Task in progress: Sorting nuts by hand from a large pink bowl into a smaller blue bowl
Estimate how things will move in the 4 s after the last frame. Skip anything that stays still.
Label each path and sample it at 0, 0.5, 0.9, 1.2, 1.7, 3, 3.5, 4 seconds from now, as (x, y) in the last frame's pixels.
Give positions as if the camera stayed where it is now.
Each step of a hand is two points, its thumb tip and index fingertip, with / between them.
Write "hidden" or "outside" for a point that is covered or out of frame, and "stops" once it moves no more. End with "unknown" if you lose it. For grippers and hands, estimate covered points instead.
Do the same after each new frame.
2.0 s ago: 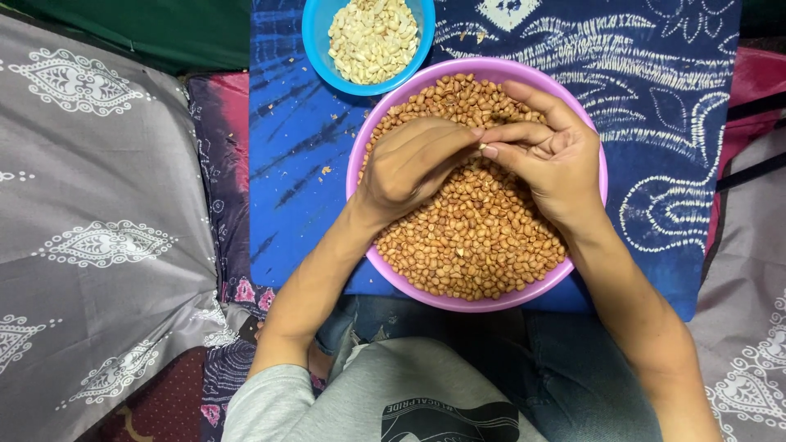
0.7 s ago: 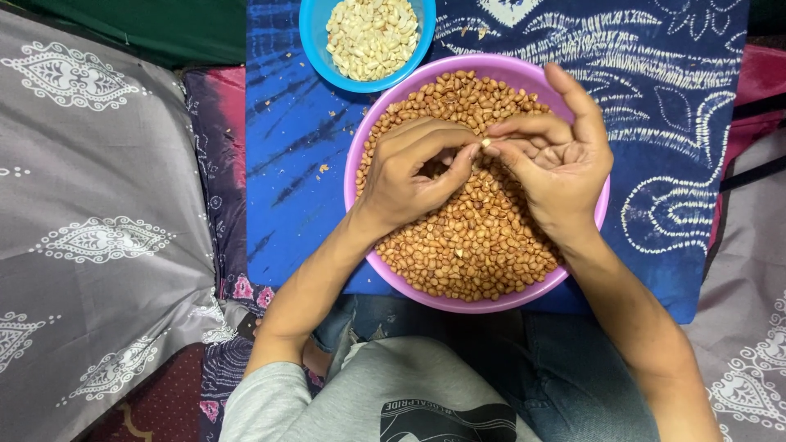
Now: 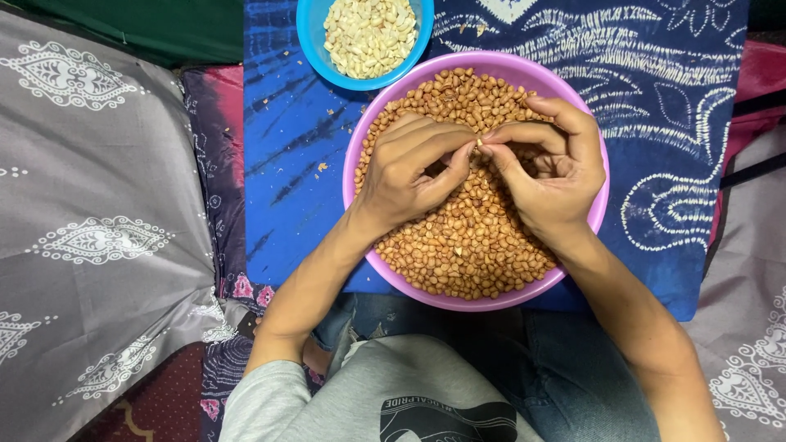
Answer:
partly peeled peanut: (479, 142) (487, 142) (485, 156) (484, 155) (484, 159) (471, 142) (468, 154) (442, 153)
left hand: (467, 150)/(473, 140) (478, 152)/(479, 138) (470, 155)/(479, 144) (471, 159)/(487, 142) (474, 166)/(478, 149) (465, 148)/(474, 145) (469, 163)/(466, 141) (425, 166)/(438, 157)
right hand: (490, 149)/(537, 104) (497, 143)/(517, 86) (498, 150)/(490, 109) (497, 151)/(490, 116) (492, 163)/(493, 152) (478, 152)/(479, 134) (471, 160)/(477, 130) (452, 149)/(446, 122)

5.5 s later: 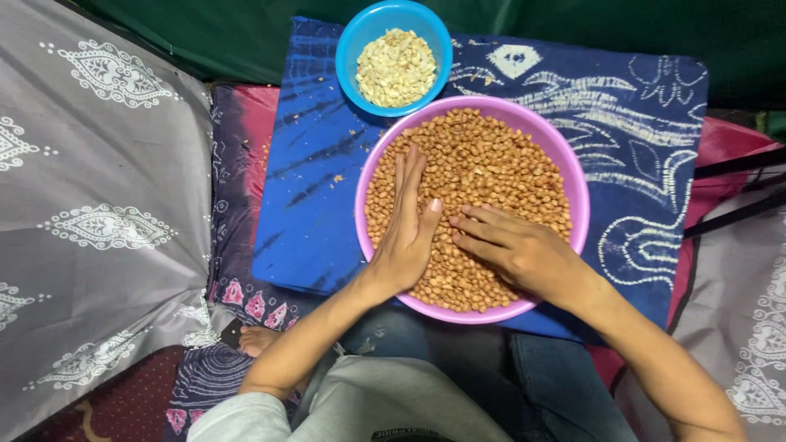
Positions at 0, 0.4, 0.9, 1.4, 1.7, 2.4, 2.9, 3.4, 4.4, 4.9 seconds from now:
left hand: (436, 203)/(426, 157) (444, 167)/(443, 120) (454, 153)/(468, 125) (473, 169)/(486, 144) (462, 174)/(472, 159) (468, 165)/(479, 151) (471, 170)/(481, 159) (474, 165)/(487, 157) (457, 144)/(464, 112) (472, 161)/(484, 129)
right hand: (485, 249)/(457, 238) (471, 240)/(447, 232) (524, 215)/(497, 184) (507, 175)/(490, 142) (494, 185)/(482, 157) (496, 179)/(485, 149) (509, 186)/(496, 136) (514, 176)/(503, 119) (550, 160)/(528, 117) (511, 195)/(497, 137)

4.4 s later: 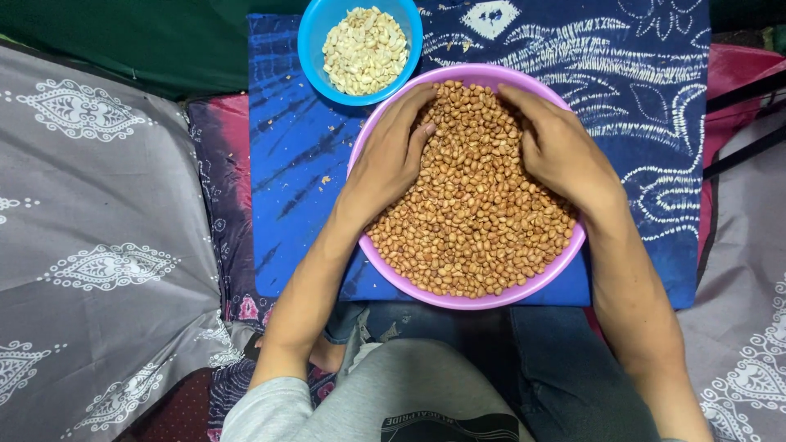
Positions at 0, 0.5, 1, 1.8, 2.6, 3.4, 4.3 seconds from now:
left hand: (431, 127)/(433, 92) (447, 145)/(455, 109) (446, 147)/(458, 128) (431, 149)/(456, 134) (433, 138)/(437, 125) (440, 168)/(452, 156) (444, 164)/(453, 142)
right hand: (533, 129)/(503, 86) (494, 173)/(471, 115) (502, 177)/(476, 108) (511, 148)/(483, 113) (469, 172)/(452, 153) (477, 172)/(458, 144) (485, 168)/(467, 114)

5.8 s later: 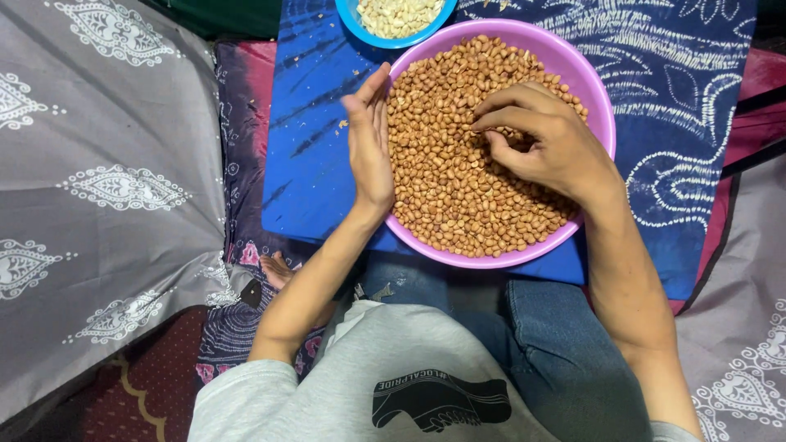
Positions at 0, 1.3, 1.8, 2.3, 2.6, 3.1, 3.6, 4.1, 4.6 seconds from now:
left hand: (347, 108)/(380, 67) (426, 124)/(435, 112) (434, 147)/(442, 120) (433, 150)/(447, 129) (431, 149)/(446, 129) (433, 144)/(447, 126) (426, 149)/(434, 112) (419, 127)/(430, 88) (392, 129)/(421, 85)
right hand: (493, 139)/(481, 130) (507, 113)/(493, 93) (494, 146)/(472, 109) (477, 150)/(458, 118) (478, 152)/(456, 117) (492, 140)/(460, 90) (493, 123)/(476, 90) (522, 132)/(472, 107) (536, 124)/(485, 99)

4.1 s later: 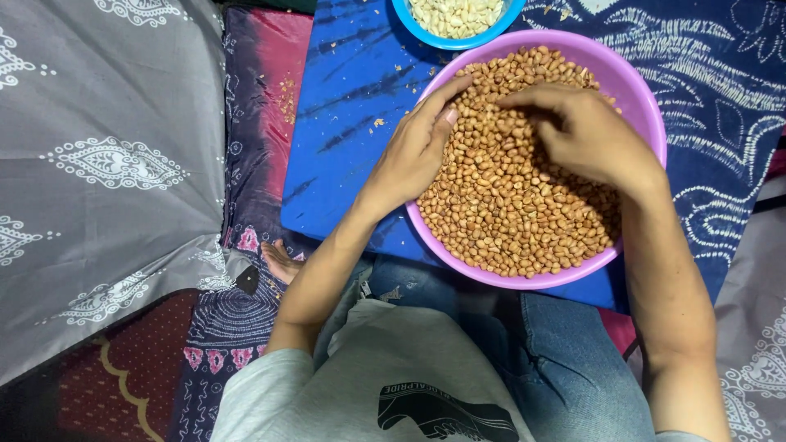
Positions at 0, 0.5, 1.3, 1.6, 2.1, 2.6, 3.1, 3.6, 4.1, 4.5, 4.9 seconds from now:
brown-skinned peanut: hidden hidden hidden hidden hidden hidden hidden hidden (504, 141) (499, 137) (506, 122)
left hand: (451, 117)/(467, 77) (430, 115)/(459, 73) (366, 144)/(395, 78) (406, 142)/(430, 82) (467, 100)/(486, 37) (459, 130)/(476, 98) (460, 133)/(476, 111) (479, 149)/(493, 122) (492, 148)/(496, 117) (484, 145)/(492, 117) (495, 127)/(494, 100)
right hand: (553, 133)/(505, 103) (571, 127)/(521, 96) (483, 172)/(471, 144) (513, 156)/(500, 114) (573, 118)/(534, 92) (572, 105)/(554, 72) (523, 123)/(503, 91) (523, 130)/(510, 109) (514, 154)/(505, 99) (510, 147)/(503, 88) (514, 128)/(519, 77)

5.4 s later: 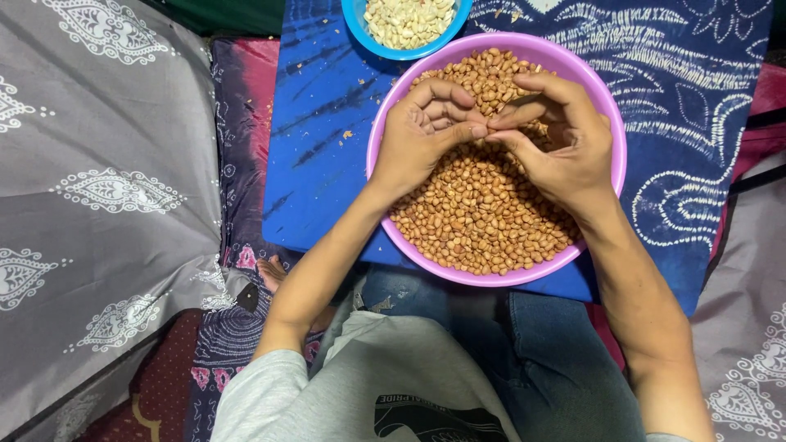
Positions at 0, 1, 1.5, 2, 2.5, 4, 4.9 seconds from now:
brown-skinned peanut: (489, 124) (514, 118) (511, 123) (510, 126) (519, 119) (504, 124) (493, 134)
left hand: (477, 132)/(469, 99) (503, 120)/(497, 98) (497, 125)/(496, 104) (498, 129)/(490, 110) (504, 126)/(518, 115) (495, 130)/(496, 112) (489, 145)/(498, 129)
right hand: (492, 135)/(523, 77) (506, 127)/(517, 118) (496, 133)/(512, 118) (497, 137)/(511, 128) (505, 124)/(514, 120) (506, 123)/(510, 118) (493, 130)/(495, 117)

